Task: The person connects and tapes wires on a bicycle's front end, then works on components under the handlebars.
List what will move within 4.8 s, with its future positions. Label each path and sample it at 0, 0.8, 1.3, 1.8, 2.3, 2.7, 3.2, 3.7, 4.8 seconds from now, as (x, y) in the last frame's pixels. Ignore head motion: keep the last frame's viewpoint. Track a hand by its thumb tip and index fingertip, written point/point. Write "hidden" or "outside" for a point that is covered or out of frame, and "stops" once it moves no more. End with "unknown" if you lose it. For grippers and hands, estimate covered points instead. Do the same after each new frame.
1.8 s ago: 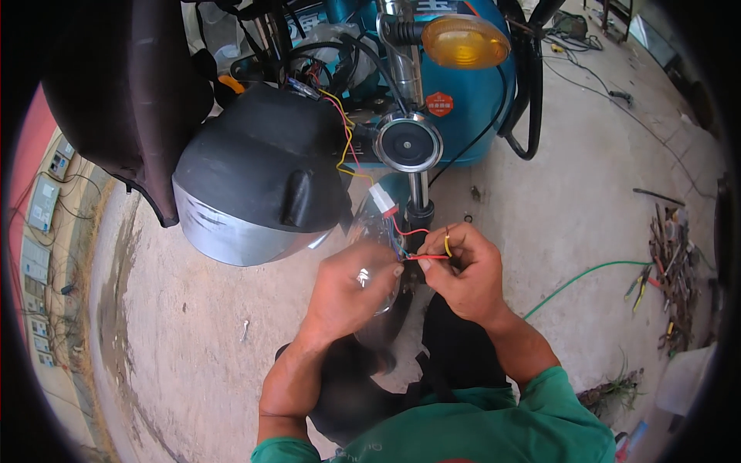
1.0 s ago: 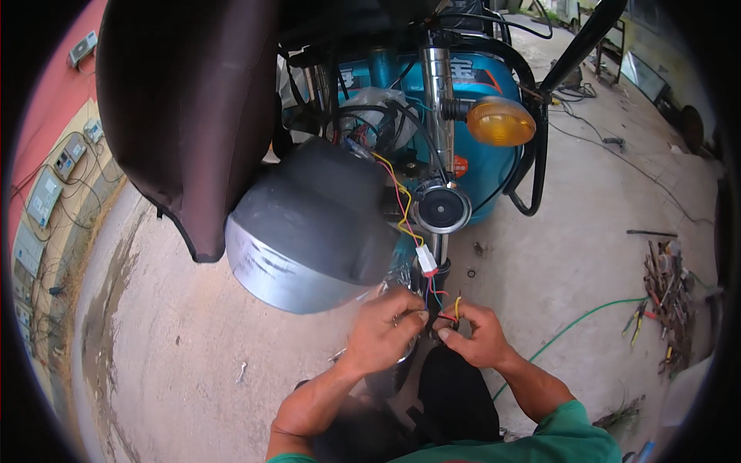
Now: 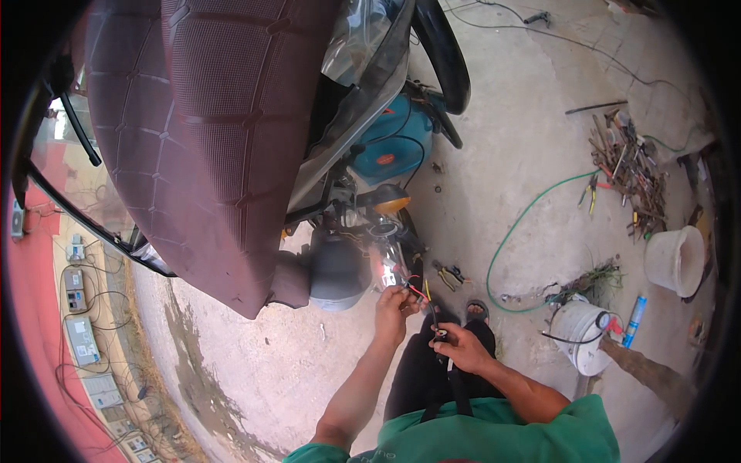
black switch with coloured wires and white plug: (430, 306) (407, 300) (421, 303) (430, 290) (462, 236) (458, 223) (472, 231) (479, 213) hidden
clear plastic rain flap: (353, 98) (353, 98) (353, 98) (353, 98) (353, 98) (353, 98) (353, 98) (353, 98) (261, 103)
left hand: (404, 292)/(406, 293) (383, 292)/(386, 288) (395, 281)/(399, 279) (406, 272)/(409, 275) (413, 236)/(417, 236) (408, 232)/(415, 229) (431, 252)/(424, 252) (412, 242)/(420, 240) (404, 242)/(400, 246)
right hand: (435, 346)/(434, 330) (408, 313)/(407, 310) (430, 332)/(423, 320) (446, 319)/(436, 310) (502, 242)/(482, 238) (498, 215)/(479, 222) (496, 211)/(485, 221) (496, 198)/(483, 206) (380, 79)/(372, 91)

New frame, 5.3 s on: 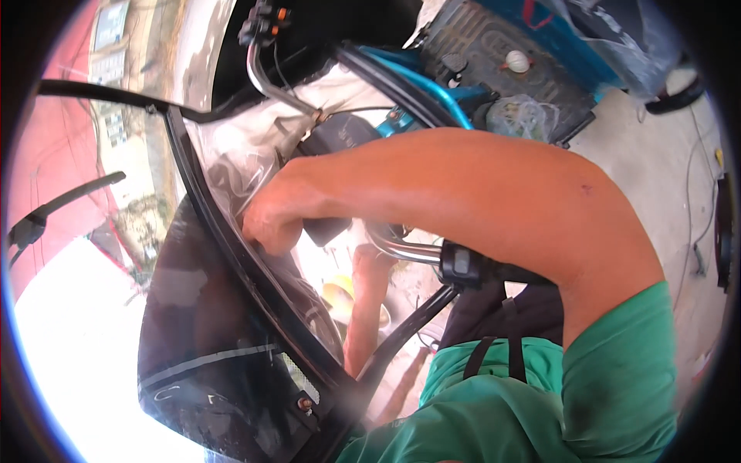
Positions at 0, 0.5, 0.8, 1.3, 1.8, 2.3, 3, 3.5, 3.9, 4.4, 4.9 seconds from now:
black switch with coloured wires and white plug: hidden (371, 239) (380, 243) (384, 242) (392, 244) (401, 241) (402, 249) (409, 257) (416, 264) (424, 273) (421, 272)
clear plastic rain flap: (249, 179) (245, 207) (246, 208) (282, 204) stops
left hand: (382, 252)/(380, 248) (377, 255)/(376, 252) (384, 259)/(386, 255) (388, 257)/(393, 255) (383, 255)/(382, 252) (394, 250)/(397, 248) (391, 254)/(398, 249) (387, 252)/(394, 246) (376, 259)/(386, 252) (370, 253)/(381, 246) (377, 258)/(387, 252)
right hand: (277, 243)/(267, 243) (256, 226)/(247, 238) (274, 209)/(259, 222) (409, 172)/(405, 174) (411, 236)/(409, 229) (430, 251)/(424, 242) (420, 256)/(420, 249) (412, 251)/(426, 250) (421, 257)/(420, 244) (418, 267)/(427, 273) (418, 269)/(429, 273)

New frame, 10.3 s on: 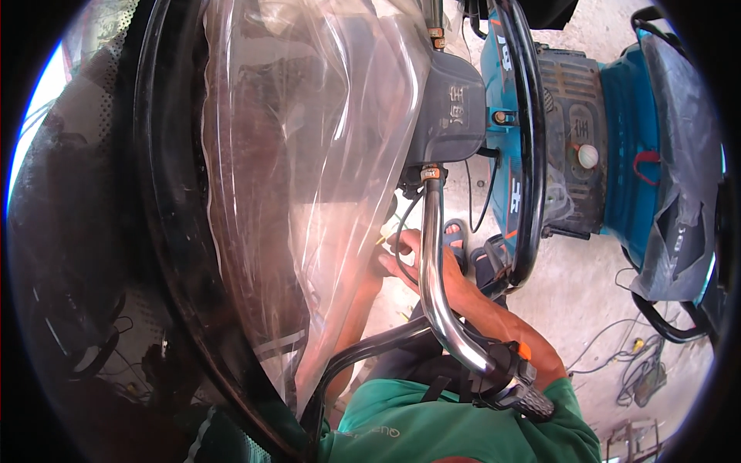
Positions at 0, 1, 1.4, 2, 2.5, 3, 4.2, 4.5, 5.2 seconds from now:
black switch with coloured wires and white plug: (387, 241) (384, 229) hidden hidden hidden (385, 252) (398, 231) (395, 222) (385, 225)
clear plastic rain flap: (310, 162) (310, 162) (310, 162) (310, 162) (310, 162) (310, 162) (310, 162) (310, 162) (224, 155)
left hand: (365, 231)/(366, 234) (356, 236)/(359, 235) (362, 234)/(367, 235) (365, 235)/(368, 233) (356, 235)/(362, 236) (345, 232)/(351, 234) (367, 235)/(376, 236) stops
right hand: (386, 260)/(400, 247) (384, 250)/(377, 238) (388, 238)/(381, 224) (379, 231)/(389, 229) (388, 244)/(385, 224) (388, 266)/(385, 251) (418, 258)/(417, 254) (460, 237)/(447, 224) (252, 116)/(233, 117)

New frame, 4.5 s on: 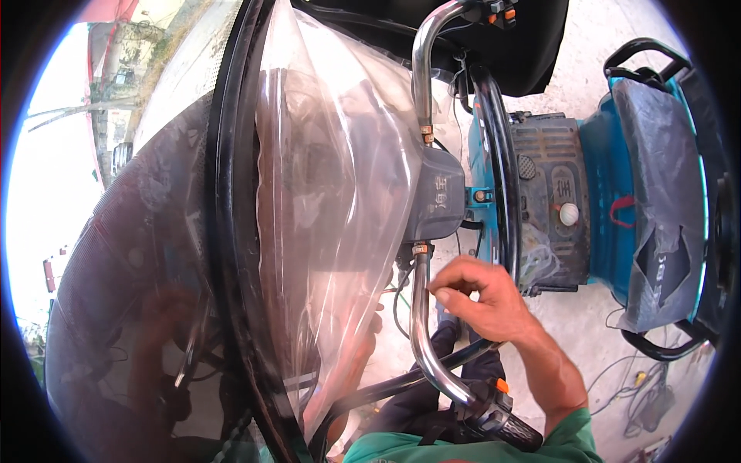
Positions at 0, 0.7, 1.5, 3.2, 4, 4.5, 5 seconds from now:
black switch with coloured wires and white plug: (391, 291) (383, 292) (385, 299) (380, 335) (374, 340) (373, 339) (370, 334)
clear plastic rain flap: (333, 208) (269, 226) (327, 208) stops
left hand: (367, 302)/(370, 306) (364, 302)/(369, 304) (356, 304)/(358, 308) (357, 307)/(364, 309) (334, 303)/(347, 306) (333, 303)/(346, 305) (332, 297)/(344, 295)
right hand: (444, 297)/(434, 288) (298, 204)/(277, 199) (431, 314)/(428, 305) (373, 348)/(385, 340) (388, 344)/(391, 344) (386, 343)/(389, 347) (387, 346)/(389, 331)

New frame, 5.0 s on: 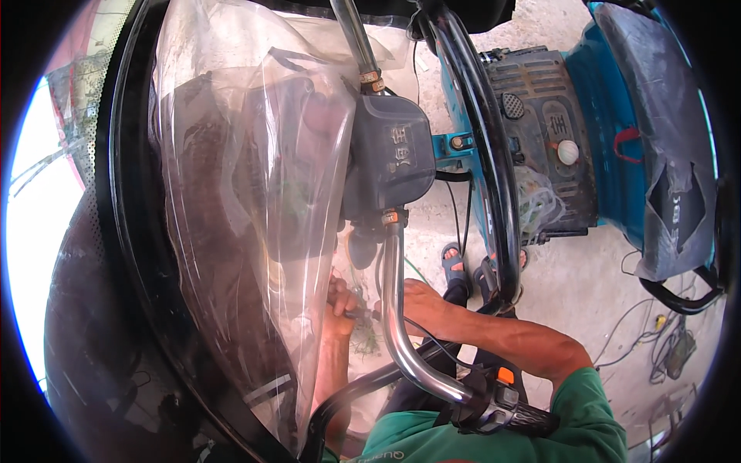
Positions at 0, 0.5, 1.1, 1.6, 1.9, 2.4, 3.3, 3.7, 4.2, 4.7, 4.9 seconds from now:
black switch with coloured wires and white plug: (365, 314) (364, 313) (369, 314) (371, 314) (371, 316) (373, 314) (364, 311) (383, 314) (381, 307) stops
left hand: (320, 280)/(332, 276) (319, 278)/(332, 278) (329, 279)/(338, 282) (334, 278)/(343, 279) (334, 279)/(343, 281) (338, 277)/(346, 281) (334, 277)/(341, 281) (333, 276)/(344, 276) (348, 283)/(346, 271) (334, 272)/(346, 270) (337, 270)/(345, 270)
right hand: (385, 325)/(384, 308) (385, 324)/(386, 312) (384, 326)/(393, 313) (385, 328)/(395, 310) (390, 326)/(396, 309) (392, 325)/(401, 309) (393, 322)/(398, 308) (397, 325)/(402, 316) (393, 320)/(403, 311) (390, 312)/(398, 313) (389, 305)/(398, 314)

